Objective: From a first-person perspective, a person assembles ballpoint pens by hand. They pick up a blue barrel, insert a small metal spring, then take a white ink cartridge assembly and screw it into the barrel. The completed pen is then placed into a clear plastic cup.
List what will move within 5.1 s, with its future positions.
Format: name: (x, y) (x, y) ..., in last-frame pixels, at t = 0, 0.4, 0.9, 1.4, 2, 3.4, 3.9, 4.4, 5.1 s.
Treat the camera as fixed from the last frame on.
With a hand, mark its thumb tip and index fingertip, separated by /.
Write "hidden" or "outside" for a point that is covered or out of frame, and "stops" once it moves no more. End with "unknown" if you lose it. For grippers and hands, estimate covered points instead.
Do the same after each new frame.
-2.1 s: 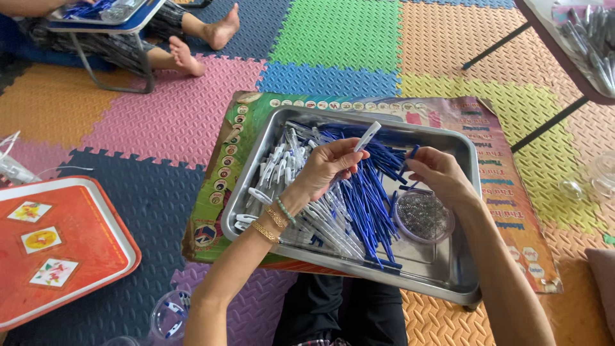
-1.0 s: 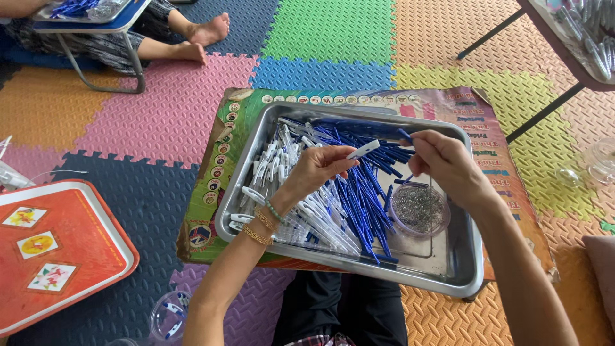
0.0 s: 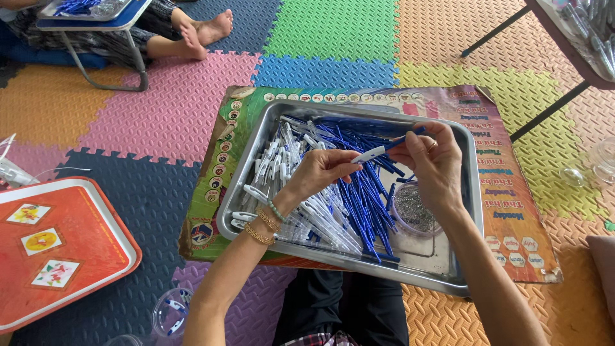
short blue pen plunger: (404, 138) (405, 140) (402, 143) (406, 137) (405, 135) (374, 125) (371, 127) (366, 124) (381, 123)
right hand: (409, 136)/(414, 126) (407, 137)/(412, 127) (406, 142)/(410, 133) (412, 135)/(416, 125) (412, 131)/(415, 122) (376, 124)/(375, 111) (373, 122)/(366, 110) (369, 120)/(360, 107) (384, 120)/(382, 103)

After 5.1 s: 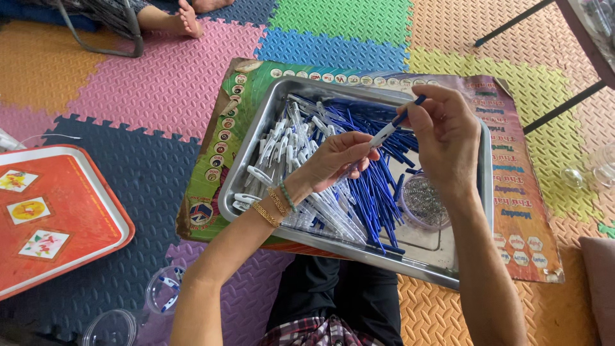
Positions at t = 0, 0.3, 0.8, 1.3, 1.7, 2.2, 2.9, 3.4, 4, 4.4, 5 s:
clear pen barrel with white clip: (371, 145) (373, 148) (374, 149) (377, 154) (370, 156) (371, 156) (365, 156) (364, 156) (363, 154) (362, 153) (372, 156)
short blue pen plunger: (408, 111) (411, 119) (412, 128) (414, 132) (407, 134) (404, 132) (390, 130) (374, 125) (379, 126) (383, 124) (409, 148)
left hand: (367, 147)/(376, 143) (369, 151)/(376, 145) (369, 151)/(378, 147) (371, 158)/(379, 150) (366, 159)/(379, 153) (367, 158)/(379, 152) (362, 158)/(374, 150) (364, 157)/(375, 154) (361, 156)/(373, 152) (360, 155)/(371, 149) (379, 167)/(382, 156)
right hand: (413, 107)/(412, 88) (410, 117)/(412, 109) (425, 117)/(430, 112) (432, 116)/(437, 114) (427, 123)/(417, 125) (418, 118)/(423, 113) (399, 112)/(403, 106) (378, 108)/(376, 101) (384, 108)/(381, 101) (394, 109)/(392, 101) (423, 136)/(422, 133)

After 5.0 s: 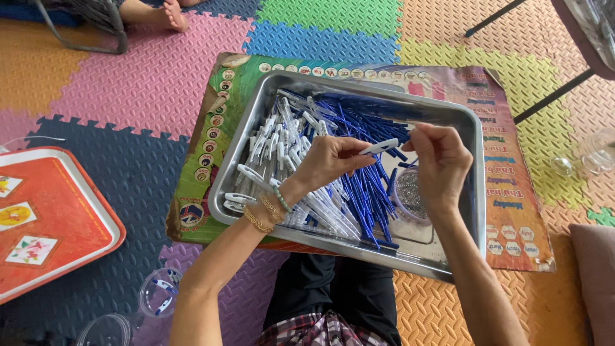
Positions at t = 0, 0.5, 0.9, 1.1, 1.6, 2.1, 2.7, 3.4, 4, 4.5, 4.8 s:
clear pen barrel with white clip: (365, 151) (358, 155) (360, 155) (364, 151) (367, 152) (362, 159) (349, 180) (351, 179) (350, 180) (351, 176) (356, 172)
left hand: (373, 162)/(375, 151) (367, 166)/(368, 157) (367, 166)/(368, 156) (369, 163)/(370, 150) (366, 150)/(374, 151) (366, 158)/(374, 154) (367, 166)/(375, 126) (367, 165)/(374, 131) (366, 171)/(373, 154) (364, 162)/(372, 146) (367, 167)/(378, 151)
right hand: (416, 129)/(416, 126) (403, 142)/(404, 137) (395, 148)/(400, 142) (394, 143)/(394, 142) (405, 134)/(399, 135) (399, 133)/(396, 132) (412, 133)/(404, 126) (395, 142)/(389, 132) (392, 139)/(388, 137) (385, 148)/(380, 136) (397, 135)/(388, 132)

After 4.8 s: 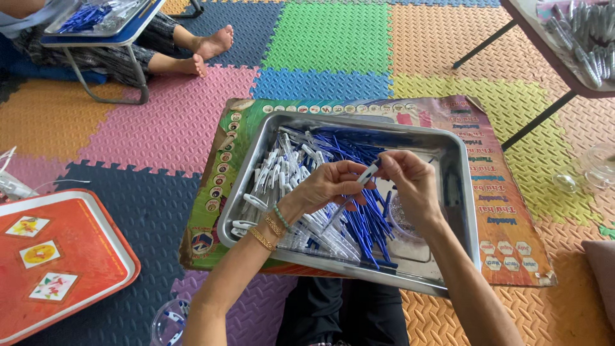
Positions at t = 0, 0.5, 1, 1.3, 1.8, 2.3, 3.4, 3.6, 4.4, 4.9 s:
clear pen barrel with white clip: (351, 193) (355, 191) (358, 190) (365, 184) (361, 183) (363, 168) (357, 177) stops
left hand: (361, 188)/(369, 173) (363, 193)/(371, 176) (368, 190)/(375, 166) (379, 176)/(388, 155) (371, 177)/(381, 159) (366, 172)/(376, 159) (365, 167)/(377, 161) (364, 172)/(376, 162) (365, 168)/(375, 160) (367, 173)/(377, 164)
right hand: (384, 158)/(376, 156) (379, 164)/(381, 161) (380, 162)/(376, 163) (385, 138)/(389, 138) (384, 147)/(393, 136) (381, 153)/(392, 135) (388, 157)/(405, 139) (386, 156)/(404, 140) (389, 152)/(399, 137) (392, 151)/(404, 141)

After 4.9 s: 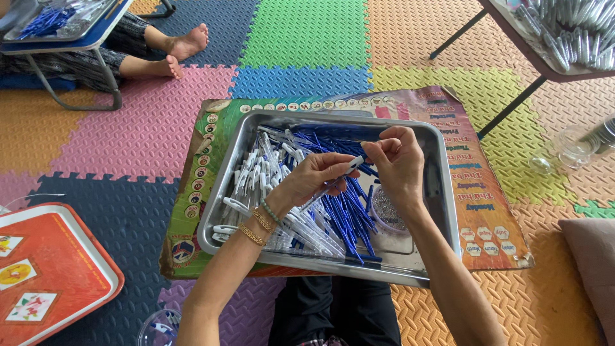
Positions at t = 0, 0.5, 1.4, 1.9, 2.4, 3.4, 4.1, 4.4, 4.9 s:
clear pen barrel with white clip: (339, 174) (339, 170) (63, 312) hidden hidden hidden hidden hidden hidden
left hand: (346, 168)/(357, 159) (343, 162)/(352, 155) (39, 303)/outside (141, 320)/(111, 318) (309, 186)/(313, 180) (329, 142)/(330, 138) (322, 141)/(322, 135) (328, 144)/(328, 139) (335, 153)/(335, 147)
right hand: (369, 144)/(381, 134) (361, 153)/(364, 147) (355, 168)/(352, 163) (345, 187)/(348, 185) (333, 189)/(343, 185) (363, 174)/(364, 173) (384, 210)/(387, 207) (386, 211)/(387, 206) (387, 193)/(388, 187)

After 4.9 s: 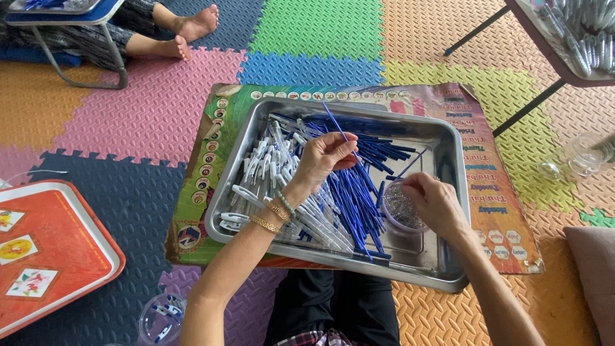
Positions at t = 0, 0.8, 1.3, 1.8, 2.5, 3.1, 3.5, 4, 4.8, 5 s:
thin blue ink refill: (340, 132) (356, 141) (330, 116) (309, 103) (305, 96) (317, 100) hidden hidden hidden hidden
small metal spring: (401, 185) (369, 167) (343, 148) hidden hidden hidden hidden hidden hidden hidden
left hand: (355, 144)/(355, 138) (370, 159)/(373, 152) (342, 133)/(341, 119) (323, 119)/(322, 110) (323, 117)/(323, 108) (333, 119)/(342, 114) (357, 148)/(355, 115) (351, 146)/(346, 116) (351, 148)/(359, 130) (361, 163)/(364, 138)
right hand: (403, 189)/(404, 183) (369, 173)/(368, 164) (347, 169)/(350, 166) (371, 182)/(368, 179) (375, 195)/(371, 186) (370, 195)/(368, 187) (367, 186)/(364, 176) (375, 185)/(381, 180) (401, 137)/(401, 126) (405, 135)/(410, 122)

